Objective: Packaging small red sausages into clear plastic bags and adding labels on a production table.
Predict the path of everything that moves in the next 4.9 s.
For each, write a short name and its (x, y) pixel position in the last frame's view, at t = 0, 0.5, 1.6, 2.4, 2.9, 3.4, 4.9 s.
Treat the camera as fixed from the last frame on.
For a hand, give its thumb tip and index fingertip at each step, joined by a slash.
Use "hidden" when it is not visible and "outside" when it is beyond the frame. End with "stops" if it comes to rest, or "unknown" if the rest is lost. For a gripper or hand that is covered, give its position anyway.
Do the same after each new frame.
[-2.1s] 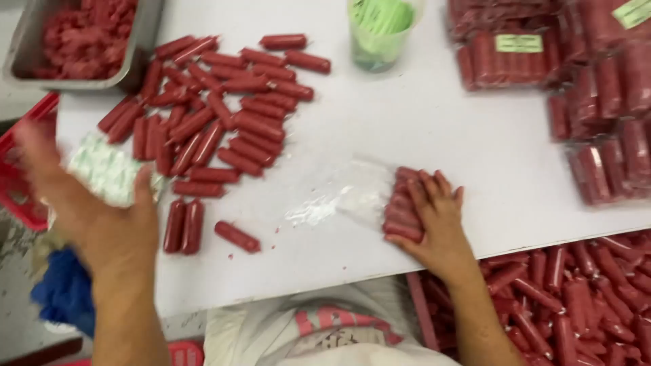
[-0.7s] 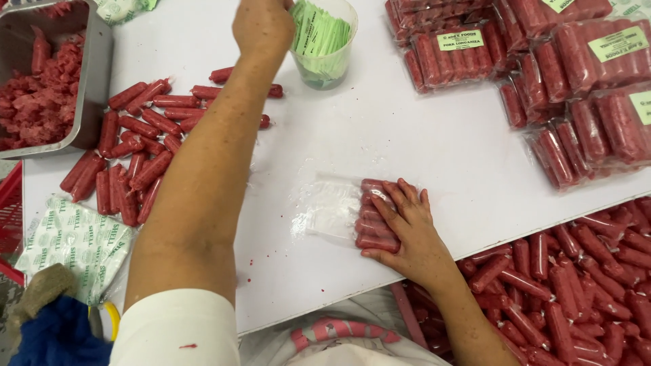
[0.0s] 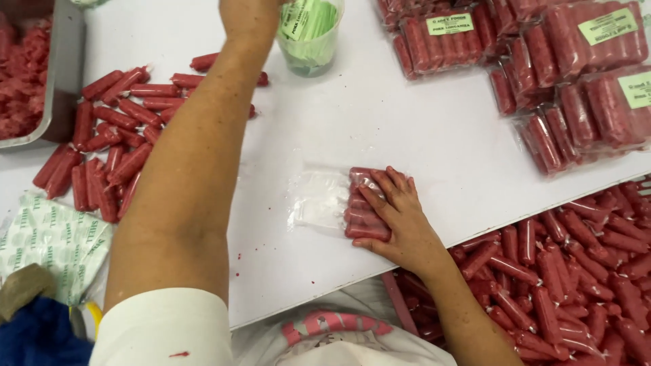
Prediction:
clear bag of red sausages: (361, 204) (354, 197) (365, 194) (316, 261) (326, 275) (342, 257) (379, 31)
green paper label: (295, 18) (277, 208) (366, 191) hidden hidden hidden (354, 25)
left hand: (259, 24)/(245, 11) (276, 203)/(262, 202) (353, 185)/(335, 191) (319, 273)/(301, 216) (365, 293)/(367, 266) (332, 258)/(334, 229) (323, 233)/(332, 220)
right hand: (353, 245)/(359, 187) (362, 243)/(363, 167) (367, 228)/(359, 170) (377, 228)/(385, 224) (379, 225)/(387, 167) (358, 253)/(374, 195) (384, 77)/(398, 38)

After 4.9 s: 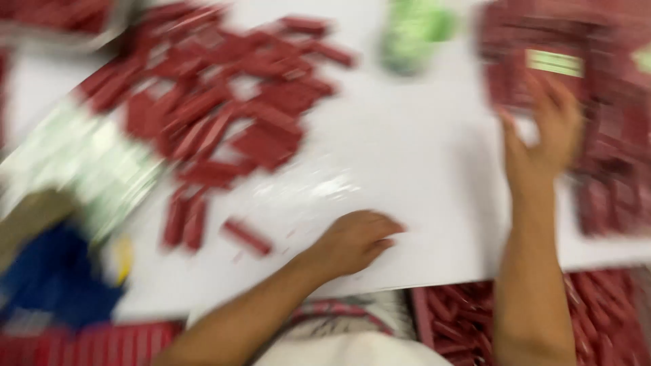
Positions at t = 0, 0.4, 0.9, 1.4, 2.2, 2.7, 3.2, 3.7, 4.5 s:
clear bag of red sausages: (544, 71) (534, 76) (523, 81) stops
green paper label: (554, 63) (545, 67) (533, 72) stops
clear plastic bag: hidden hidden hidden (410, 268) (391, 228) (416, 205) (404, 209) stops
small red sausage: (247, 237) (247, 237) (247, 237) (247, 237) (238, 264) (289, 226) (349, 180) stops
small red sausage: (126, 121) (126, 121) (126, 121) (126, 121) (126, 121) (126, 121) (126, 121) (142, 125) (352, 154)
left hand: (393, 241)/(402, 230) (225, 262)/(232, 262) (81, 215)/(77, 216) (354, 289)/(338, 300) (250, 266)/(238, 232) (376, 183)/(374, 170) (128, 119)/(128, 118) (135, 147)/(129, 98) (364, 171)/(362, 148)
right hand: (502, 110)/(532, 78) (381, 258)/(375, 252) (87, 231)/(88, 235) (434, 208)/(435, 190) (391, 269)/(396, 247) (411, 247)/(416, 236) (400, 249)/(401, 239) (422, 257)/(399, 249) (401, 251)/(382, 239)

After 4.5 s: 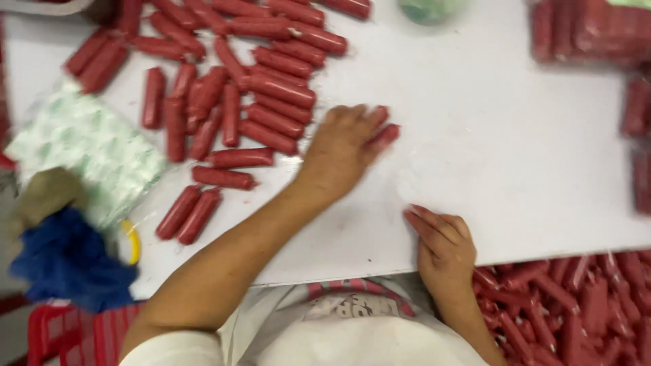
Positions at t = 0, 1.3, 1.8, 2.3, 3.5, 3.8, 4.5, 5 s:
clear plastic bag: (432, 183) (423, 182) (419, 176) (416, 184) (416, 185) (420, 181) (429, 182) (423, 188)
small red sausage: (374, 119) (369, 172) stops
small red sausage: hidden hidden hidden hidden (271, 53) (260, 18) (234, 83) (229, 107)
small red sausage: (347, 1) (347, 1) (360, 1) (370, 80) stops
left hand: (387, 140)/(386, 112) outside (376, 2)/outside outside (255, 43)/(270, 43) (279, 42)/(273, 2) (231, 118)/(219, 81) (303, 102)/(306, 99)

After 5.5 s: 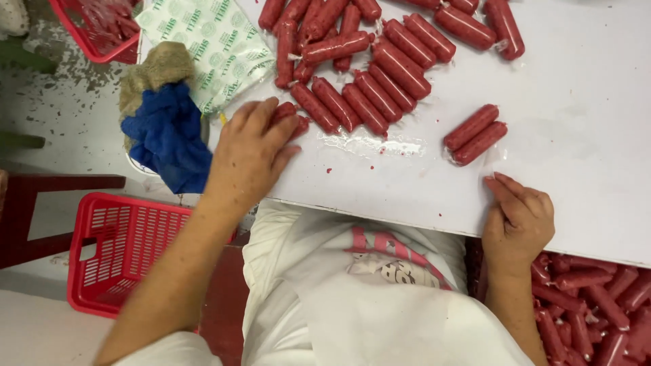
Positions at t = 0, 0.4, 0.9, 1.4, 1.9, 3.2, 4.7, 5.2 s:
clear plastic bag: (514, 150) (524, 145) (551, 141) (533, 143) (550, 144) (566, 183) (516, 137) (511, 150)
small red sausage: (295, 127) (288, 136) (514, 113) (478, 144) (478, 144) hidden hidden hidden
small red sausage: (281, 113) (263, 115) (263, 115) (263, 122) (475, 90) hidden hidden hidden
bunch of red sausages: hidden hidden hidden hidden hidden (497, 212) (459, 181) (473, 192)
left hand: (297, 149)/(294, 119) (292, 142)/(284, 124) (511, 130)/(525, 118) (264, 138)/(274, 115) (466, 127)/(492, 102) (481, 227)/(525, 195) (470, 190)/(481, 156) (457, 216)/(495, 152)
right hand: (507, 204)/(489, 180) (511, 192)/(488, 179) (504, 196)/(505, 175) (510, 197)/(500, 175) (523, 199)/(505, 175) (525, 230)/(516, 177) (485, 223)/(482, 165) (479, 208)/(497, 157)

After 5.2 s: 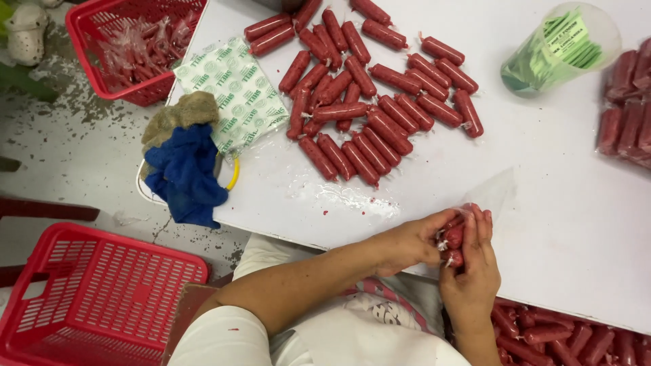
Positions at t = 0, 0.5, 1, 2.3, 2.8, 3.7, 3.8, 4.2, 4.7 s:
clear plastic bag: (482, 208) (471, 220) (459, 233) (461, 223) (459, 222) (461, 217) (465, 214) (470, 210) (525, 205)
bunch of red sausages: (454, 242) (472, 220) (465, 233) (467, 221) (467, 220) (469, 217) (474, 213) (482, 209) (536, 205)
small red sausage: (340, 112) (340, 112) (340, 112) (343, 126) (362, 143) stops
small red sausage: hidden hidden hidden hidden (319, 67) (439, 233) (449, 224) (460, 220) hidden
left hand: (441, 262)/(470, 210) (436, 239)/(430, 230) (458, 251)/(451, 230) (385, 154)/(396, 120) (316, 83)/(320, 89) (432, 244)/(435, 225) (442, 234)/(451, 214) (424, 229)/(421, 221) (460, 224)/(448, 192)
right hand: (459, 256)/(472, 213) (429, 268)/(430, 233) (488, 226)/(491, 213) (496, 225)/(498, 208) (498, 226)/(498, 209) (505, 230)/(505, 208) (503, 230)/(507, 205) (591, 203)/(567, 169) (515, 263)/(579, 206)

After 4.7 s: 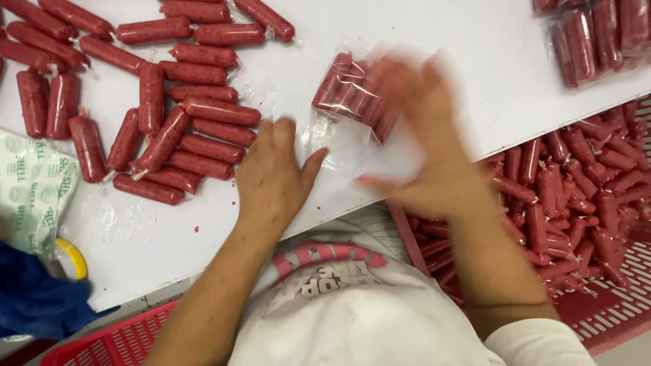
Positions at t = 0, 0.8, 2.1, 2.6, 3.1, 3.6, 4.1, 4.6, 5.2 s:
clear plastic bag: (348, 102) (337, 110) (376, 130) (376, 130) (374, 127) (385, 120) (379, 134) (382, 167) (368, 151)
green paper label: hidden hidden outside (314, 118) (355, 129) (396, 113) (400, 127) hidden hidden
bunch of red sausages: (354, 97) (338, 101) (386, 123) (386, 123) (386, 122) (395, 114) (401, 140) (377, 174) (366, 152)
left hand: (323, 152)/(289, 128) (367, 152)/(350, 119) (247, 155)/(252, 145) (293, 124)/(286, 127) (343, 139)/(338, 137) (378, 128)/(375, 118) (335, 179)/(334, 176) (336, 171)/(334, 154) (359, 176)/(367, 133)
right hand: (357, 183)/(379, 77) (374, 166)/(369, 160) outside (327, 116)/(322, 75) (391, 171)/(383, 77) (394, 158)/(380, 90) (357, 100)/(357, 99) (443, 158)/(444, 148) (380, 163)/(421, 85)

